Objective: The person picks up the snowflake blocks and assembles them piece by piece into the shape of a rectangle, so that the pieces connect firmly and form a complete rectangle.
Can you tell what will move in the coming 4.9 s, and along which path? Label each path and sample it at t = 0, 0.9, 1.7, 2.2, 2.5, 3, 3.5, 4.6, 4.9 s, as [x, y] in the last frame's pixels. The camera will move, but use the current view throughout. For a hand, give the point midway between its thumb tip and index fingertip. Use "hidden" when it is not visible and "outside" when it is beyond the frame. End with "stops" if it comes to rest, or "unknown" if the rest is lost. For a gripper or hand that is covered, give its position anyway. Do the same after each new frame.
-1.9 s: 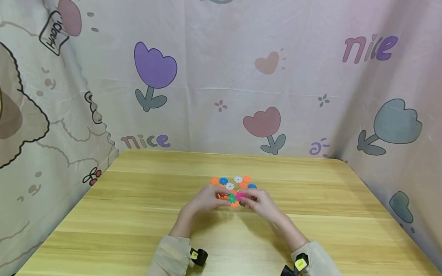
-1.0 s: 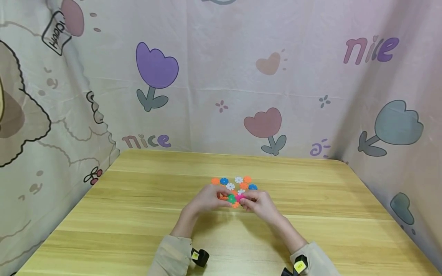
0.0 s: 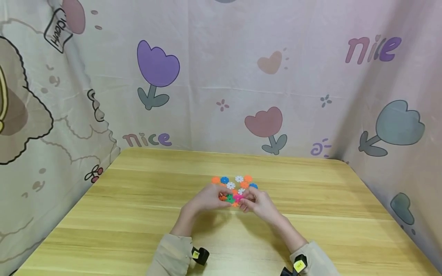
brown snowflake block: [244, 202] [244, 202] [247, 201] [248, 204] [249, 204] [249, 203] [248, 196] [247, 192] [247, 190]
right hand: [237, 203] [247, 199] [243, 204] [245, 208] [246, 209] [246, 207] [244, 198] [241, 192] [241, 192]

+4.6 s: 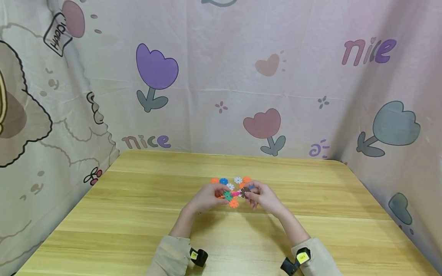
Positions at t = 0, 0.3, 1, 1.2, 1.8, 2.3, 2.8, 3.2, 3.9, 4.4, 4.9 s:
multicolored snowflake block chain: [228, 196] [229, 196] [229, 196] [229, 197] [229, 197] [229, 196] [229, 197] [228, 198] [224, 204] [218, 203] [216, 201]
pink snowflake block: [235, 193] [236, 194] [236, 195] [237, 195] [237, 195] [237, 194] [237, 193] [234, 191] [230, 195] [224, 190] [221, 187]
brown snowflake block: [246, 192] [246, 191] [245, 191] [245, 192] [246, 192] [244, 192] [243, 190] [240, 189] [233, 189] [226, 185] [223, 180]
left hand: [226, 200] [226, 199] [226, 200] [226, 200] [227, 200] [227, 199] [230, 199] [230, 196] [229, 192] [222, 188] [218, 184]
right hand: [240, 193] [240, 193] [241, 193] [241, 194] [240, 194] [239, 193] [238, 191] [237, 190] [233, 190] [234, 199] [228, 206]

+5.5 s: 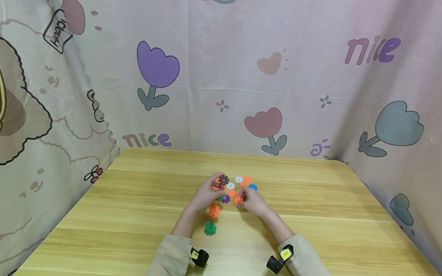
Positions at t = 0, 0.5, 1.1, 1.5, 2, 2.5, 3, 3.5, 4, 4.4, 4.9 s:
multicolored snowflake block chain: [218, 201] [224, 201] [228, 203] [228, 204] [229, 205] [228, 206] [229, 206] [229, 206] [226, 206] [221, 203] [217, 202]
pink snowflake block: [222, 187] [228, 188] [229, 189] [229, 190] [230, 192] [229, 194] [230, 193] [229, 193] hidden hidden hidden
brown snowflake block: [224, 180] [229, 181] [231, 182] [231, 184] [231, 185] [231, 187] [231, 187] [230, 187] [227, 188] [221, 184] [218, 184]
orange snowflake block: [238, 200] [239, 188] [240, 185] [238, 186] [238, 186] [237, 187] [238, 187] [236, 188] [234, 189] [228, 187] [226, 186]
left hand: [221, 183] [226, 185] [228, 188] [228, 190] [230, 190] [230, 191] [230, 192] [231, 190] [230, 189] [224, 185] [221, 185]
right hand: [234, 203] [237, 187] [238, 184] [236, 187] [235, 187] [235, 189] [234, 189] [233, 189] [231, 191] [236, 189] [241, 193]

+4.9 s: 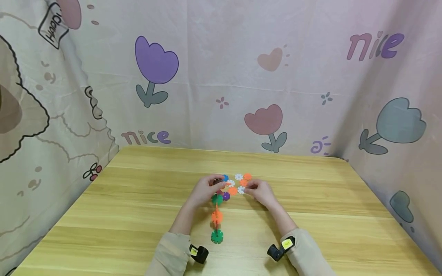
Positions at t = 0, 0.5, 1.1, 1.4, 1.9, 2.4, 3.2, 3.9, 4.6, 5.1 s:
orange snowflake block: [227, 184] [227, 183] [228, 184] [228, 183] [228, 182] [228, 183] [226, 186] [225, 187] [220, 187] [217, 186]
white snowflake block: [241, 190] [242, 190] [242, 190] [240, 183] [238, 182] [237, 183] [235, 186] [232, 186] [228, 185] [225, 186]
right hand: [241, 191] [239, 193] [238, 194] [235, 188] [233, 184] [232, 185] [229, 188] [232, 185] [238, 184] [231, 192]

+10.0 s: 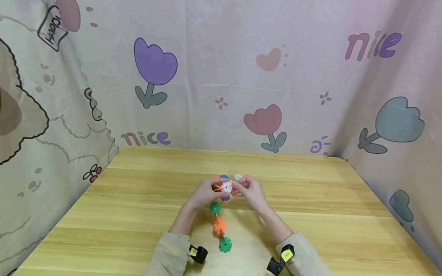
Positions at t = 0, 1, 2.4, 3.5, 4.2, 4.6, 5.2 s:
blue snowflake block: [253, 185] [253, 185] [251, 192] [240, 181] [239, 183] stops
right hand: [230, 185] [244, 179] [246, 194] [236, 182] [235, 183] [233, 186] [231, 185]

